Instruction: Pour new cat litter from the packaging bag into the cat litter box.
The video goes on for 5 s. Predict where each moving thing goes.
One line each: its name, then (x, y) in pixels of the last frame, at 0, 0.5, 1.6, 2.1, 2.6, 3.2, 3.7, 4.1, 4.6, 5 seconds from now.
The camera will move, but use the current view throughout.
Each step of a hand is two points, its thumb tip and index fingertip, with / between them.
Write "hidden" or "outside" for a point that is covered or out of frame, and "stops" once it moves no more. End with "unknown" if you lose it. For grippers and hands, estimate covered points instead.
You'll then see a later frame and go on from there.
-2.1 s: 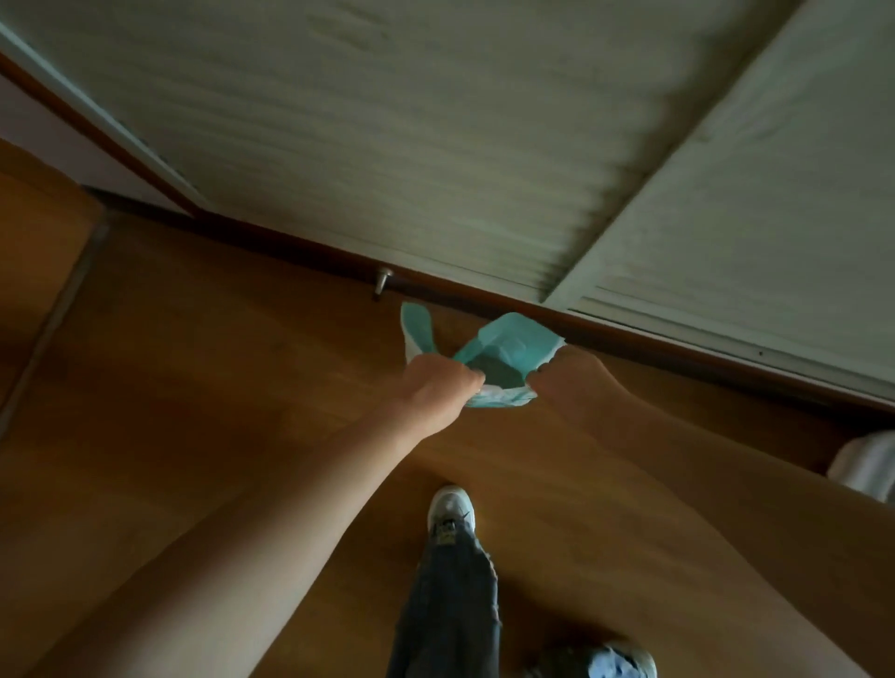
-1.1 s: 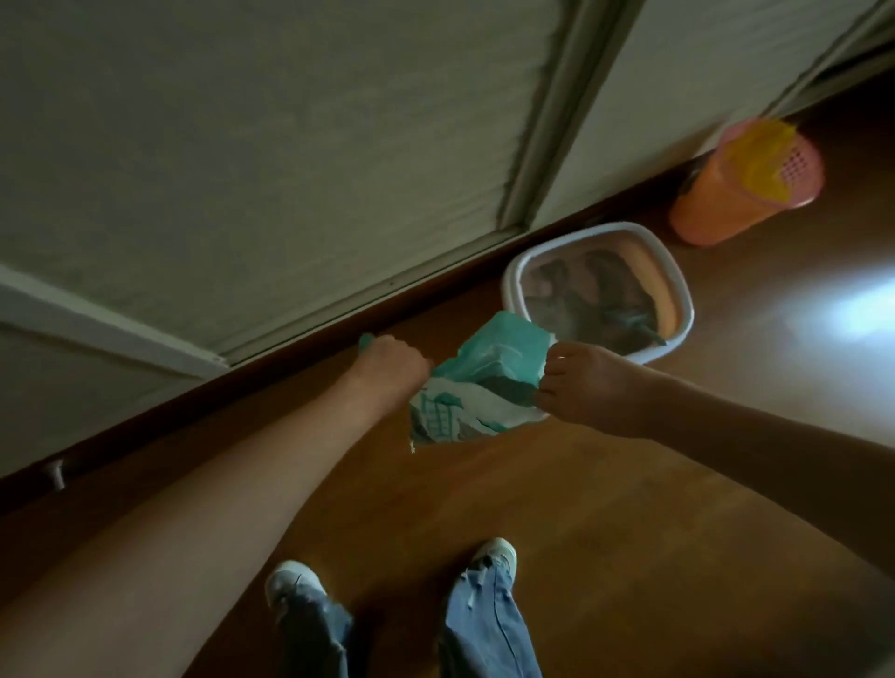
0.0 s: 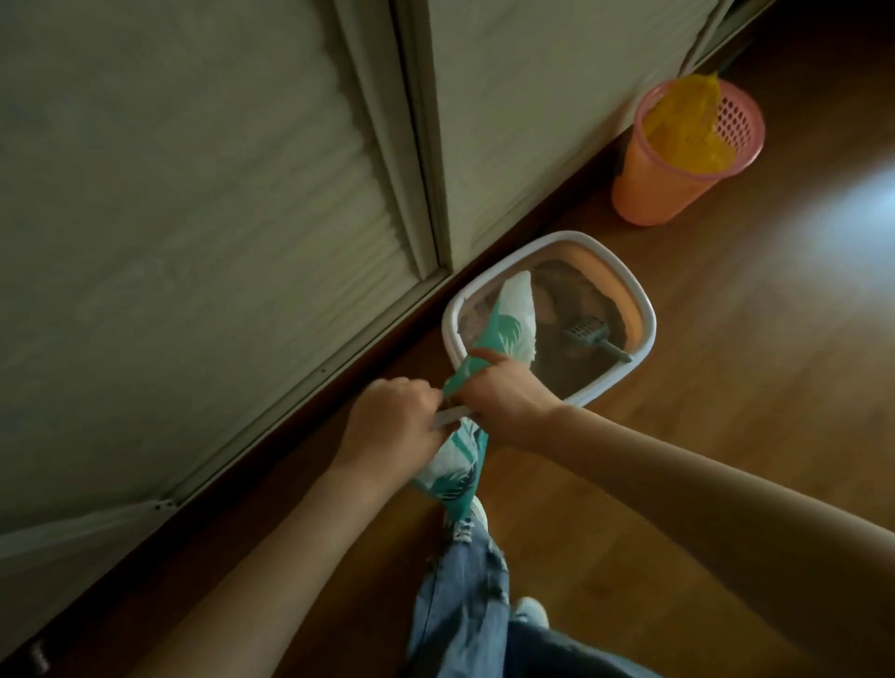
teal and white cat litter bag: (473, 384) (471, 353) (507, 323) (481, 365) (526, 316) (531, 320) (493, 353) (485, 363) stops
left hand: (455, 410)/(442, 406) (455, 433)/(406, 377) (443, 400)/(442, 389) (445, 432)/(441, 413) (458, 403)/(449, 396) (419, 439)/(409, 445) (426, 443)/(414, 442) (432, 442)/(416, 434) (437, 438)/(418, 419) (446, 435)/(429, 416)
right hand: (467, 393)/(442, 392) (491, 335)/(496, 325) (555, 292)/(554, 274) (515, 345)/(485, 271) (463, 379)/(461, 386) (494, 355)/(476, 358) (492, 373)/(478, 375) (499, 372)/(481, 372) (507, 368)/(486, 370) (507, 370)/(488, 363)

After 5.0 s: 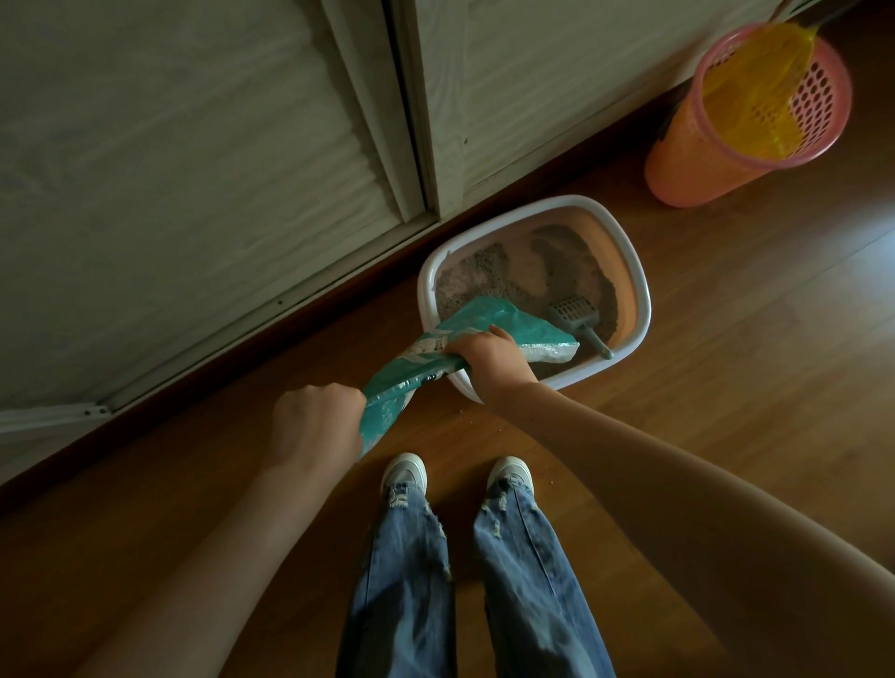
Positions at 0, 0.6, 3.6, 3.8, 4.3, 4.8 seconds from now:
teal and white cat litter bag: (439, 352) (447, 363) (442, 354) (433, 342) (422, 353) (362, 418)
left hand: (364, 423)/(351, 398) (355, 431)/(343, 411) (411, 364)/(405, 373) (406, 365)/(402, 369) (363, 431)/(372, 426) (272, 466)/(281, 462)
right hand: (460, 356)/(443, 343) (481, 365)/(468, 359) (395, 445)/(399, 454) (487, 369)/(477, 356) (480, 311)/(459, 275) (447, 362)/(446, 363)

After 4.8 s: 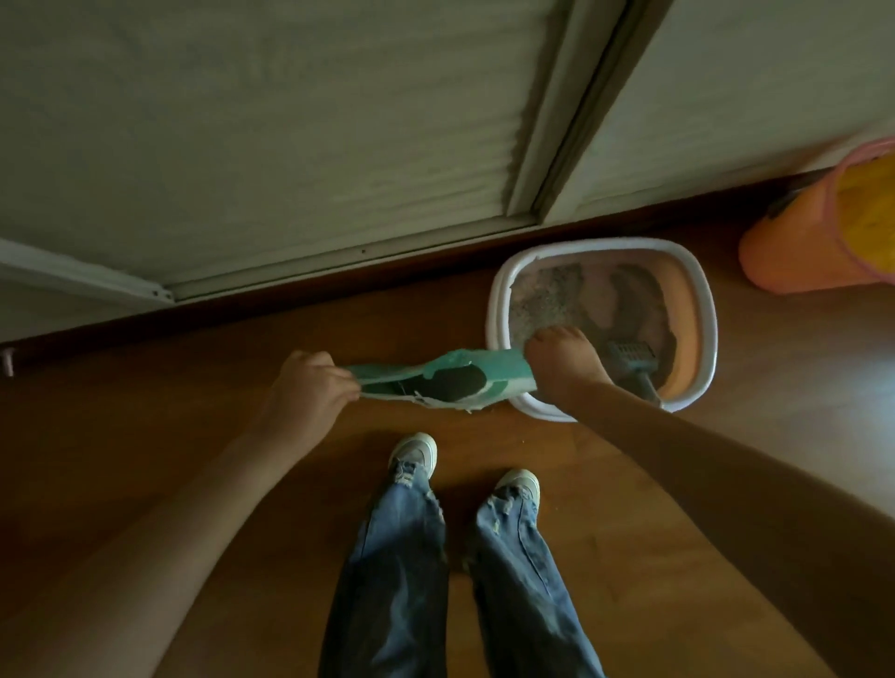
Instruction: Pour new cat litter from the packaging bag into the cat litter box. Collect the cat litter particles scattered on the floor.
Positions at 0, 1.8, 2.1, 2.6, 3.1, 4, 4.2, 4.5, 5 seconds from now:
teal and white cat litter bag: (442, 382) outside outside outside outside (119, 305) stops
left hand: (351, 397)/(360, 396) outside outside outside outside (223, 464)/(230, 441) (330, 473)/(337, 448) (436, 472)/(440, 453) (477, 494)/(480, 477)
right hand: (534, 356)/(530, 357) (56, 342)/(63, 341) (55, 303)/(57, 291) (69, 286)/(68, 293) (19, 288)/(32, 276) (363, 444)/(357, 437) (508, 483)/(495, 481) (625, 562)/(614, 547) (623, 622)/(615, 604)

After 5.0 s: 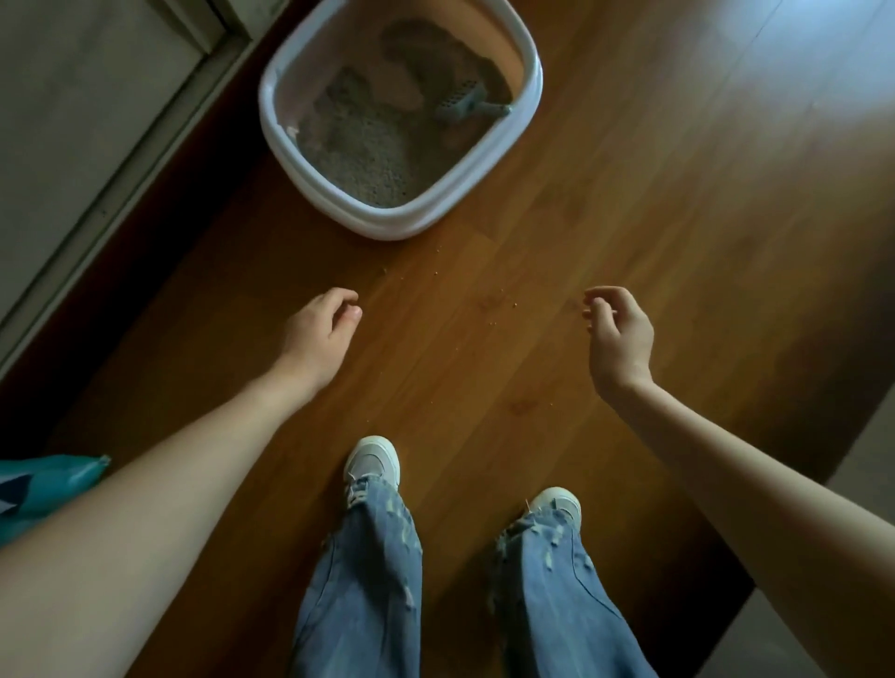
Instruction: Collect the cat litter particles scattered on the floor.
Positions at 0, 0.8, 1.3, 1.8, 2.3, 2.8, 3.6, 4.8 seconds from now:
small bunch of cat litter granules: (461, 291) (461, 291) (461, 291) (461, 291) (422, 290) (409, 299) (451, 332) (430, 309)
left hand: (353, 303)/(354, 291) (407, 324)/(410, 306) (401, 279)/(408, 267) (385, 277)/(390, 269) (382, 282)/(377, 256) (367, 272)/(366, 252) (431, 289)/(436, 268) (382, 305)/(384, 280)
right hand: (600, 298)/(583, 292) (539, 320)/(528, 308) (512, 308)/(513, 304) (501, 280)/(501, 285) (473, 292)/(473, 283) (454, 258)/(451, 237) (501, 324)/(502, 298) (431, 310)/(449, 290)

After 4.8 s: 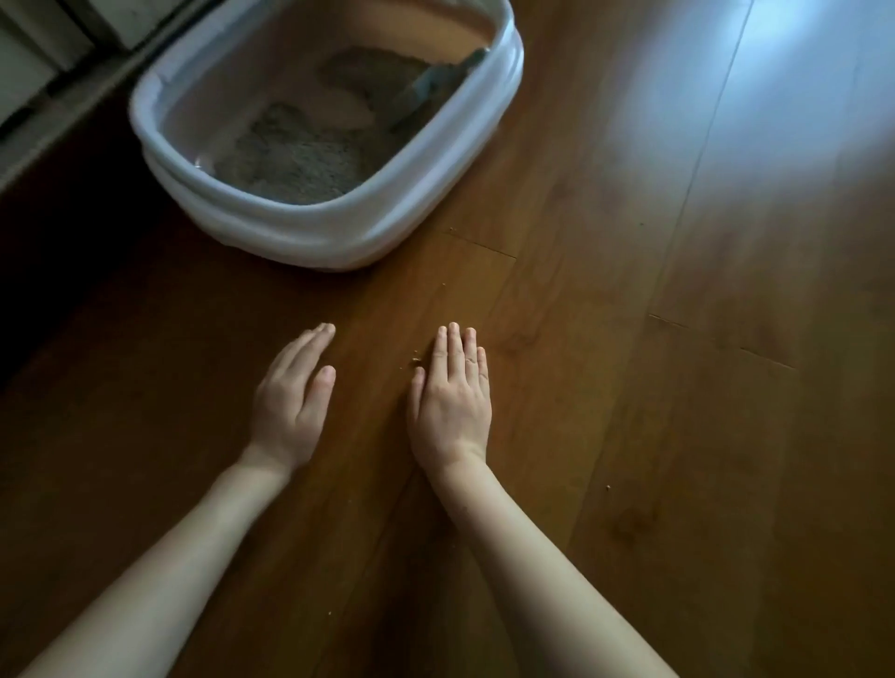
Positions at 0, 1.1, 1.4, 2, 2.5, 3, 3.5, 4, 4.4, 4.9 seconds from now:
small bunch of cat litter granules: (418, 361) (410, 360) (408, 360) (408, 360) (408, 360) (408, 360) (408, 360) (408, 360) (418, 339) (424, 333)
left hand: (329, 364)/(332, 327) (404, 325)/(407, 294) (317, 347)/(317, 317) (268, 401)/(271, 372) (272, 418)/(274, 385) (244, 452)/(248, 415) (185, 449)/(186, 413) (242, 377)/(210, 350) (348, 378)/(339, 337) (358, 353)/(359, 318)
right hand: (422, 365)/(446, 329) (667, 512)/(668, 469) (453, 392)/(479, 352) (381, 337)/(358, 318) (401, 592)/(348, 542) (343, 437)/(322, 393) (331, 487)/(299, 449) (327, 563)/(283, 531) (431, 330)/(420, 287) (441, 320)/(422, 281)

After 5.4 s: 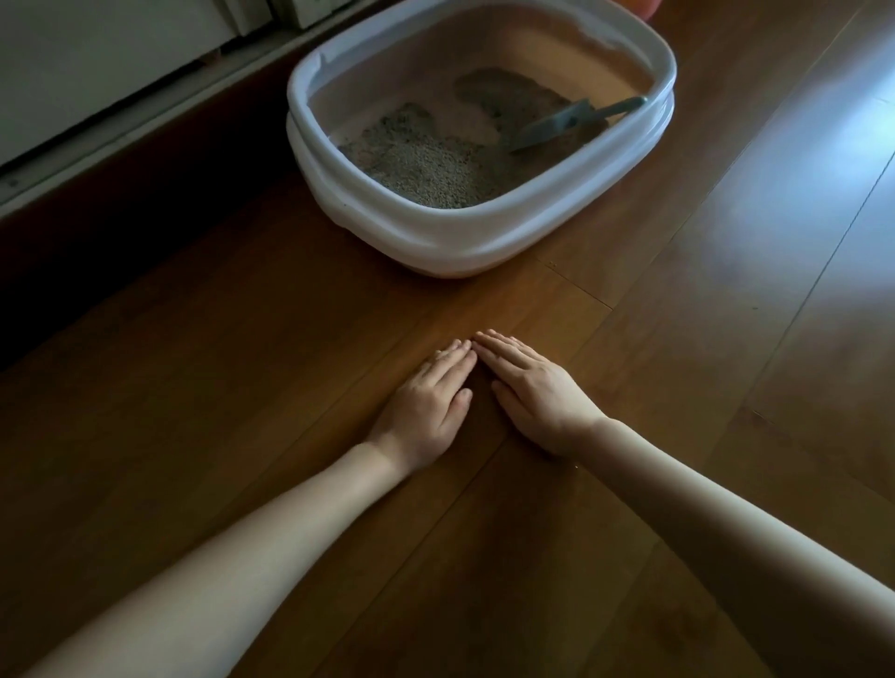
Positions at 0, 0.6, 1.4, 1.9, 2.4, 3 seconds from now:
small bunch of cat litter granules: (500, 369) (496, 378) (496, 376) (495, 379) (483, 376) (498, 382)
left hand: (470, 386)/(474, 352) (267, 441)/(231, 409) (482, 369)/(495, 341) (464, 399)/(457, 336) (478, 379)/(487, 352) (468, 357)/(475, 348)
right hand: (494, 378)/(475, 340) (552, 394)/(549, 356) (547, 395)/(546, 347) (507, 412)/(537, 344) (491, 381)/(494, 363) (518, 351)/(513, 353)

